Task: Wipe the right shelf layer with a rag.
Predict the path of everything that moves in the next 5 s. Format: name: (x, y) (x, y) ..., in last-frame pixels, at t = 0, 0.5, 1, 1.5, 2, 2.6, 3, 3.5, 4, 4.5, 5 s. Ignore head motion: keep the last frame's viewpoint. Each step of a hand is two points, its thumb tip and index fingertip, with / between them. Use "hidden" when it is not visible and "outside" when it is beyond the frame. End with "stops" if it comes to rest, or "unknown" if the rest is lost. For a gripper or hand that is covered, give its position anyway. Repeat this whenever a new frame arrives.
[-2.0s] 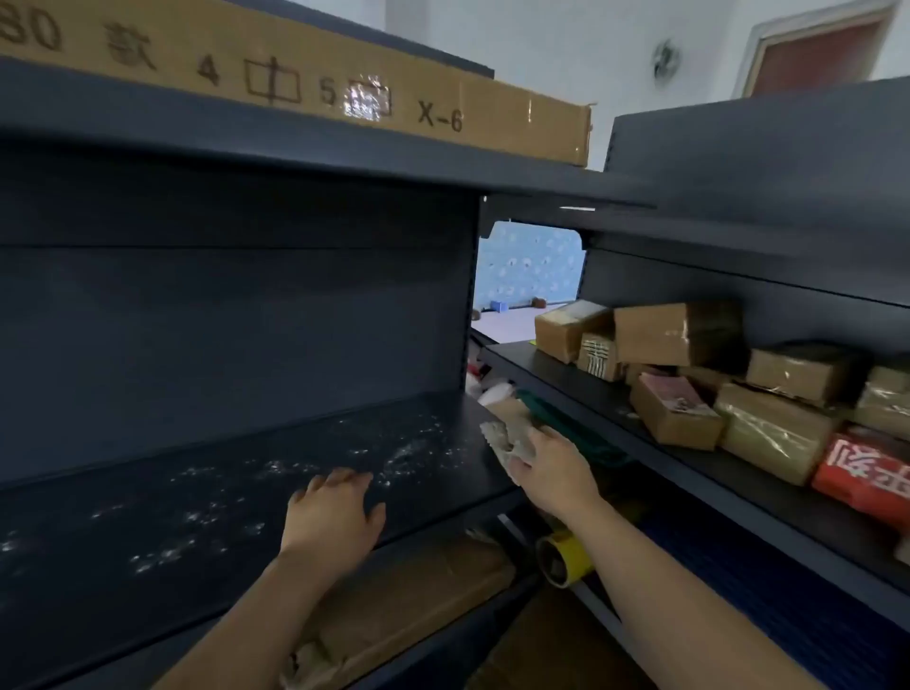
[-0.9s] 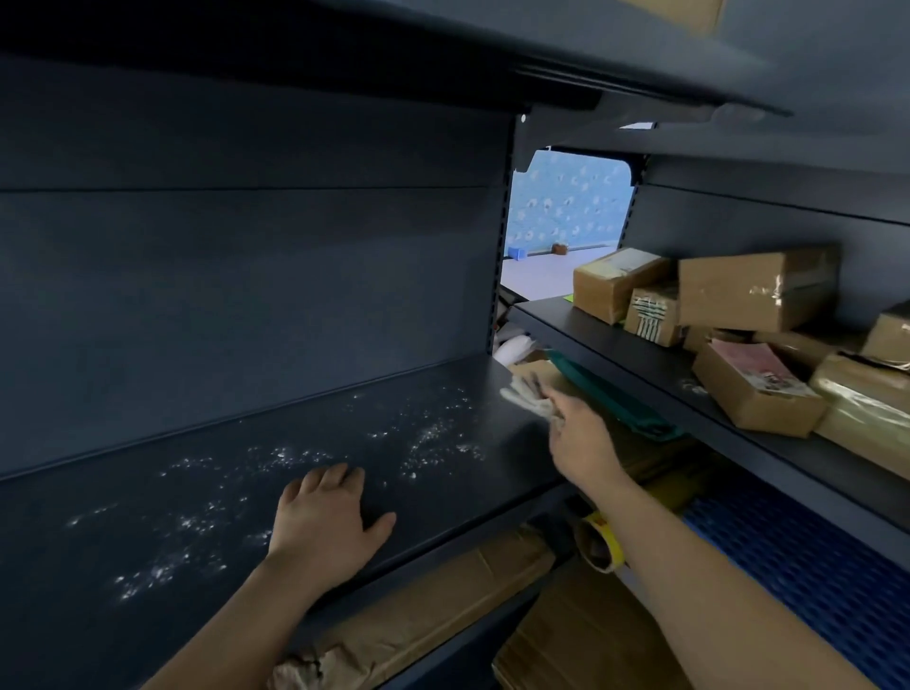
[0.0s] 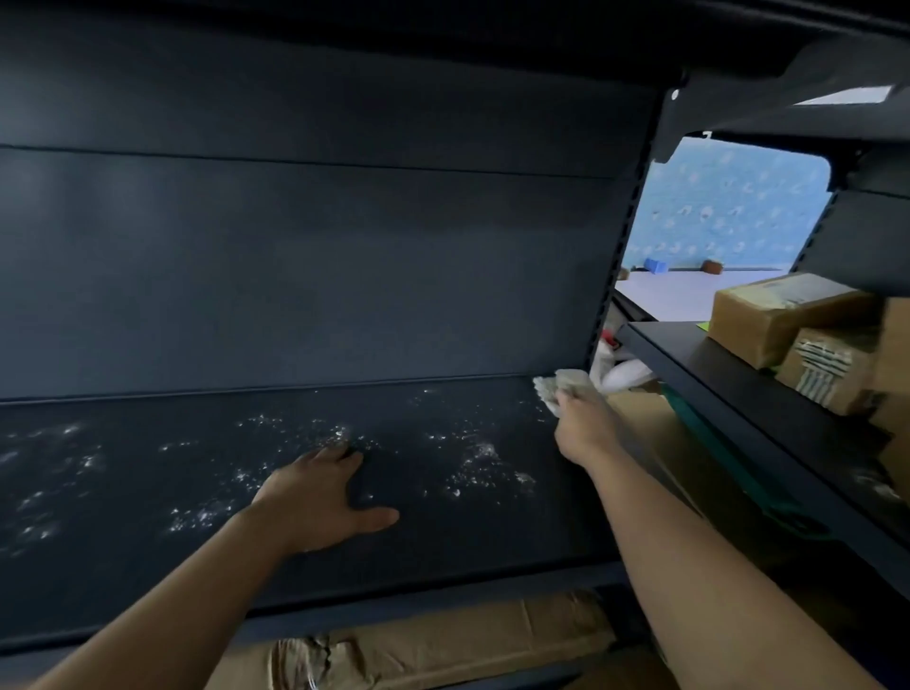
light gray rag: (564, 391) (487, 393) (443, 435) (495, 453) (431, 452) (588, 400) (407, 392) (518, 376) (283, 399) (428, 410) (254, 433)
left hand: (400, 516)/(364, 441) (397, 501)/(362, 422) (282, 537)/(246, 467) (215, 543)/(194, 474) (275, 515)/(262, 462) (360, 499)/(328, 441) (360, 502)/(329, 439) (247, 493)/(201, 442) (225, 506)/(182, 454) (88, 537)/(68, 472) (38, 556)/(44, 486)
right hand: (574, 419)/(566, 389) (510, 405)/(495, 370) (451, 478)/(440, 436) (483, 496)/(489, 458) (436, 487)/(430, 453) (571, 410)/(588, 404) (420, 422)/(399, 395) (512, 402)/(512, 383) (301, 422)/(285, 393) (427, 446)/(426, 411) (267, 471)/(275, 419)

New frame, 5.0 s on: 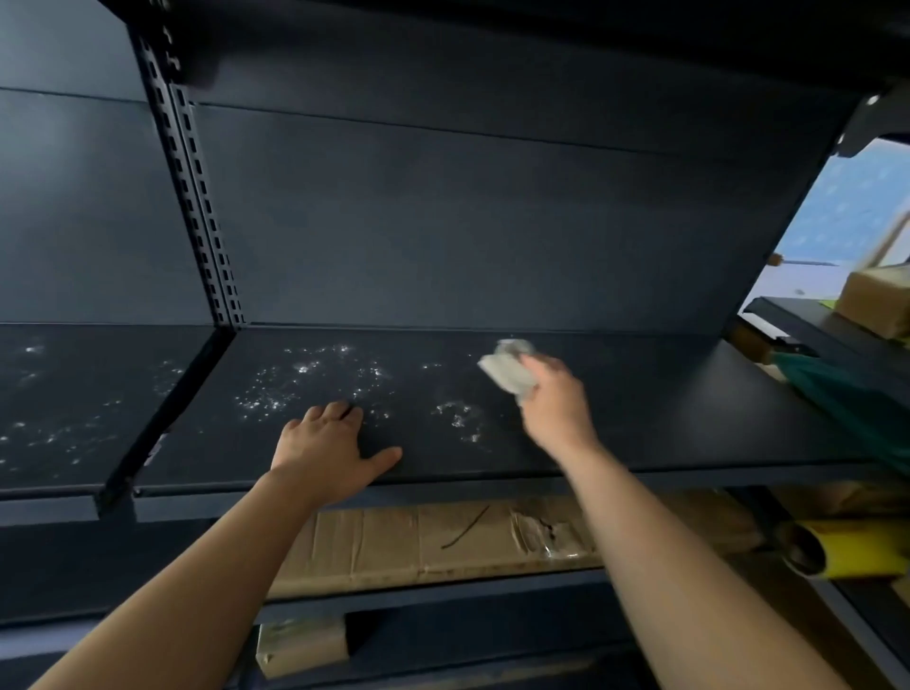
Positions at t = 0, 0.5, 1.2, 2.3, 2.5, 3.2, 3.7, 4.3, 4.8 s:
light gray rag: (509, 368) (489, 405) (580, 387) (574, 337) (513, 339) (523, 381) (416, 373) (440, 407) (540, 360)
left hand: (401, 445)/(361, 402) (405, 444)/(363, 404) (513, 410)/(476, 377) (423, 408)/(389, 360) (366, 421)/(329, 373) (295, 444)/(267, 402) (275, 460)/(256, 406) (304, 441)/(282, 394) (328, 434)/(300, 396)
right hand: (529, 397)/(523, 358) (516, 418)/(493, 386) (573, 408)/(564, 389) (573, 362)/(568, 334) (509, 362)/(497, 331) (526, 412)/(518, 382) (435, 405)/(430, 369) (442, 430)/(438, 397) (537, 380)/(539, 355)

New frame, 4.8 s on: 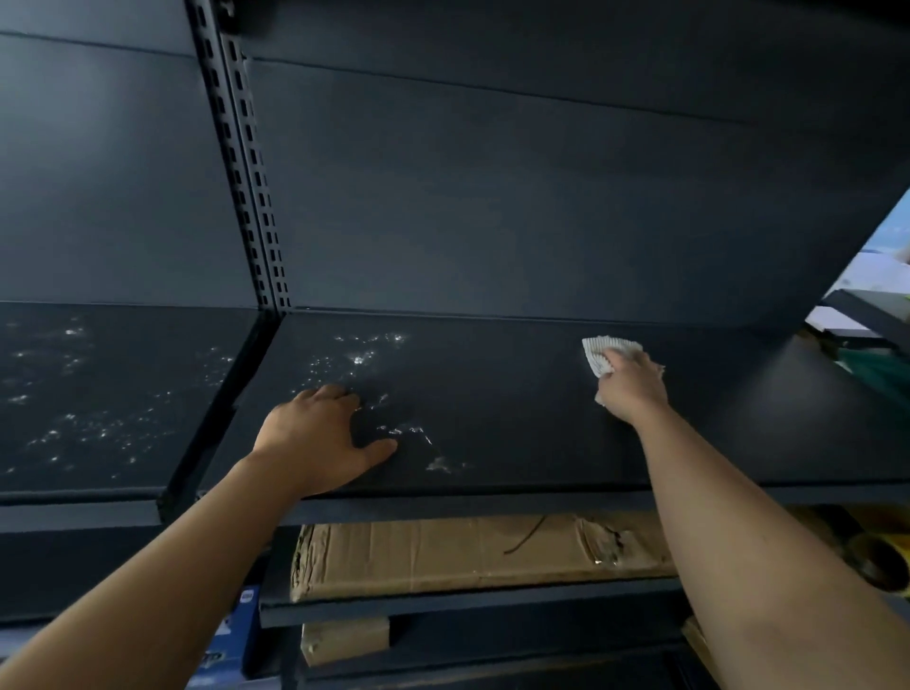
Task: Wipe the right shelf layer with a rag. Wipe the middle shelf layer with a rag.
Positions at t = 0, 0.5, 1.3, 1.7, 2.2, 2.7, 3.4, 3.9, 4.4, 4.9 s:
light gray rag: (610, 356) (470, 346) (521, 392) (354, 415) (399, 389) (439, 353) (286, 336) (271, 342) (199, 461) (225, 503)
left hand: (401, 437)/(363, 391) (390, 438)/(354, 381) (268, 451)/(242, 385) (178, 458)/(174, 405) (153, 436)/(169, 394) (179, 405)/(187, 380) (182, 403)/(189, 368) (147, 427)/(153, 391) (79, 483)/(103, 447) (57, 498)/(89, 473)
right hand: (608, 377)/(607, 350) (502, 374)/(483, 334) (529, 431)/(526, 387) (363, 450)/(355, 395) (394, 423)/(402, 384) (435, 387)/(441, 355) (322, 346)/(301, 322) (306, 363)/(263, 345) (253, 467)/(185, 469) (285, 490)/(220, 503)

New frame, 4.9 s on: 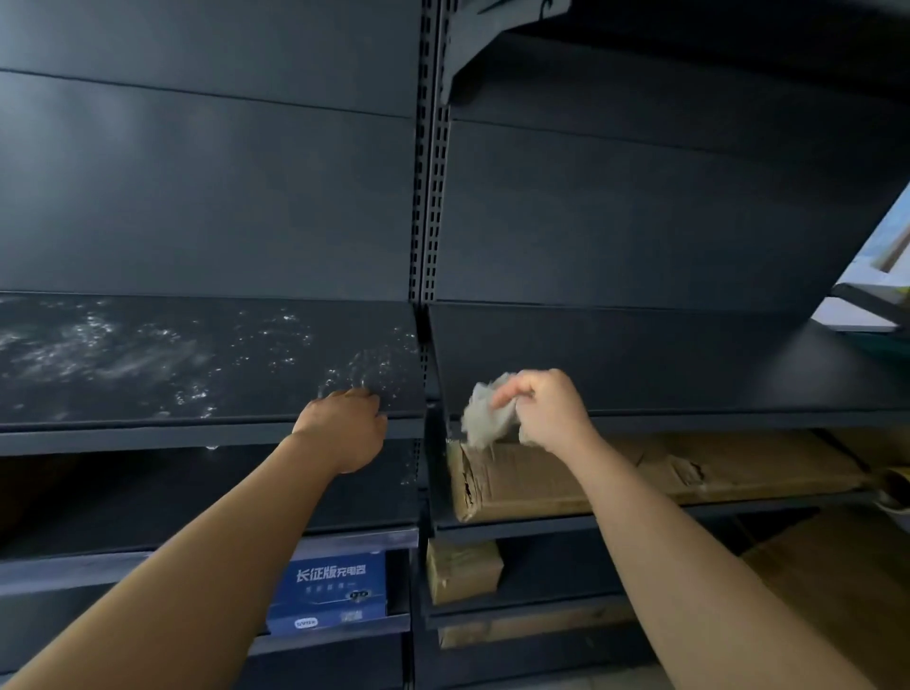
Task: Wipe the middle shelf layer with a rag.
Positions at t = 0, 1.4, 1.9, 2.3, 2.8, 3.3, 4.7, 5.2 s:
light gray rag: (489, 413) (532, 309) (453, 347) (528, 379) (489, 402) (622, 362) (614, 328) (461, 322)
left hand: (381, 411)/(373, 403) (412, 357)/(411, 355) (412, 362)/(410, 355) (403, 388)/(402, 381) (387, 409)/(391, 392) (399, 395)/(397, 406) (431, 364)/(426, 361) (403, 373)/(401, 371)
right hand: (527, 403)/(491, 410) (524, 320)/(521, 313) (474, 352)/(442, 346) (549, 382)/(519, 374) (502, 428)/(473, 398) (636, 357)/(619, 335) (622, 342)/(609, 320) (471, 326)/(457, 314)

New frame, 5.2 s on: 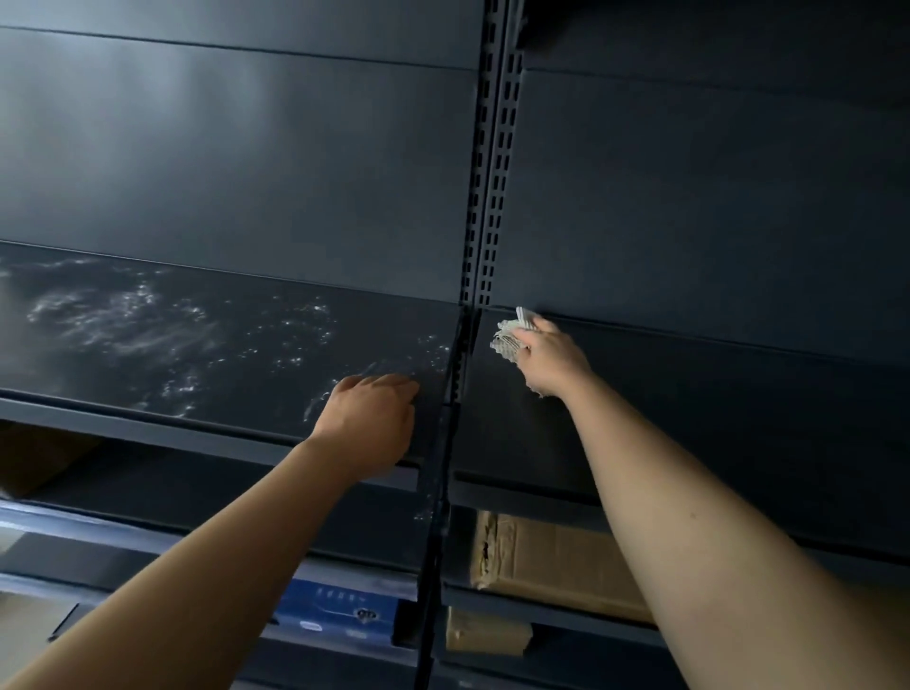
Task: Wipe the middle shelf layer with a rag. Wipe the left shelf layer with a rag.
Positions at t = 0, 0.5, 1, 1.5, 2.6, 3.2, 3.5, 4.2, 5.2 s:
light gray rag: (513, 339) (461, 375) (414, 399) (391, 350) (337, 312) (372, 291) (220, 294) (168, 314) (299, 328)
left hand: (410, 400)/(415, 393) (332, 412)/(345, 397) (195, 405)/(217, 378) (185, 392)/(197, 386) (210, 353)/(219, 331) (138, 325)/(151, 329) (126, 330)/(155, 317) (68, 348)/(102, 327) (30, 348)/(60, 318)
right hand: (524, 346)/(511, 327) (470, 388)/(462, 361) (410, 430)/(411, 387) (398, 379)/(398, 335) (333, 332)/(329, 306) (341, 303)/(369, 290) (236, 300)/(224, 284) (177, 327)/(182, 303) (298, 352)/(312, 320)

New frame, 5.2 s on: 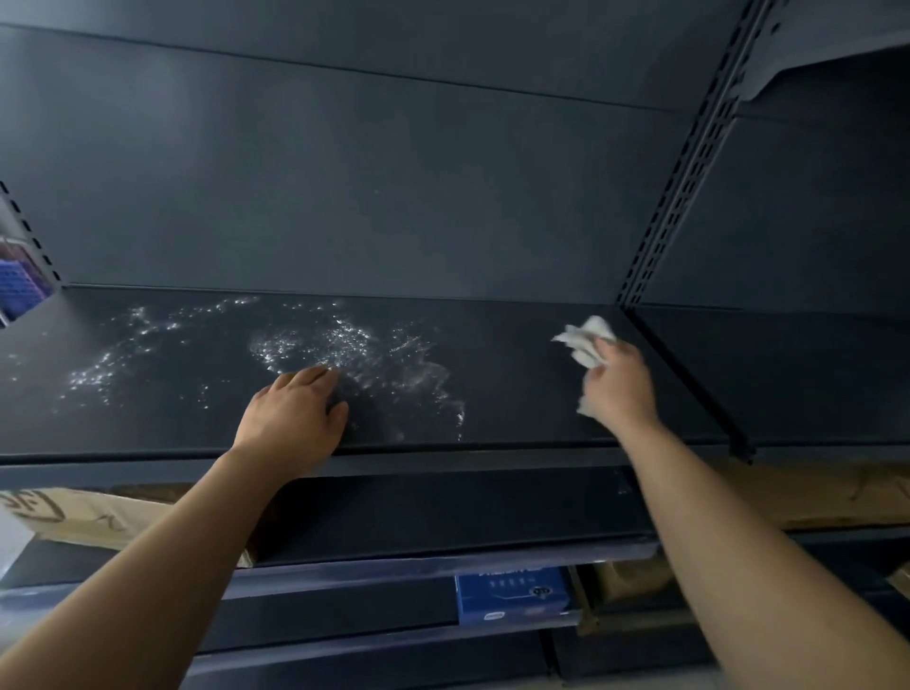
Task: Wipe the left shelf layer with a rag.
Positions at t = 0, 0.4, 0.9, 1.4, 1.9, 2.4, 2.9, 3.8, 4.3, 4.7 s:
light gray rag: (586, 346) (559, 338) (512, 346) (365, 379) (412, 372) (396, 338) (327, 324) (313, 295) (399, 303) (233, 325)
left hand: (345, 401)/(337, 367) (352, 401)/(340, 381) (323, 407)/(312, 373) (224, 421)/(226, 389) (171, 416)/(185, 383) (170, 393)/(176, 369) (182, 382)/(181, 357) (200, 359)/(196, 338) (162, 375)/(166, 343) (113, 386)/(126, 356)
right hand: (604, 367)/(590, 337) (568, 369)/(555, 326) (529, 369)/(514, 335) (374, 414)/(366, 379) (415, 408)/(414, 360) (411, 365)/(392, 320) (339, 351)/(325, 325) (315, 319)/(315, 305) (402, 327)/(398, 301) (254, 339)/(247, 315)

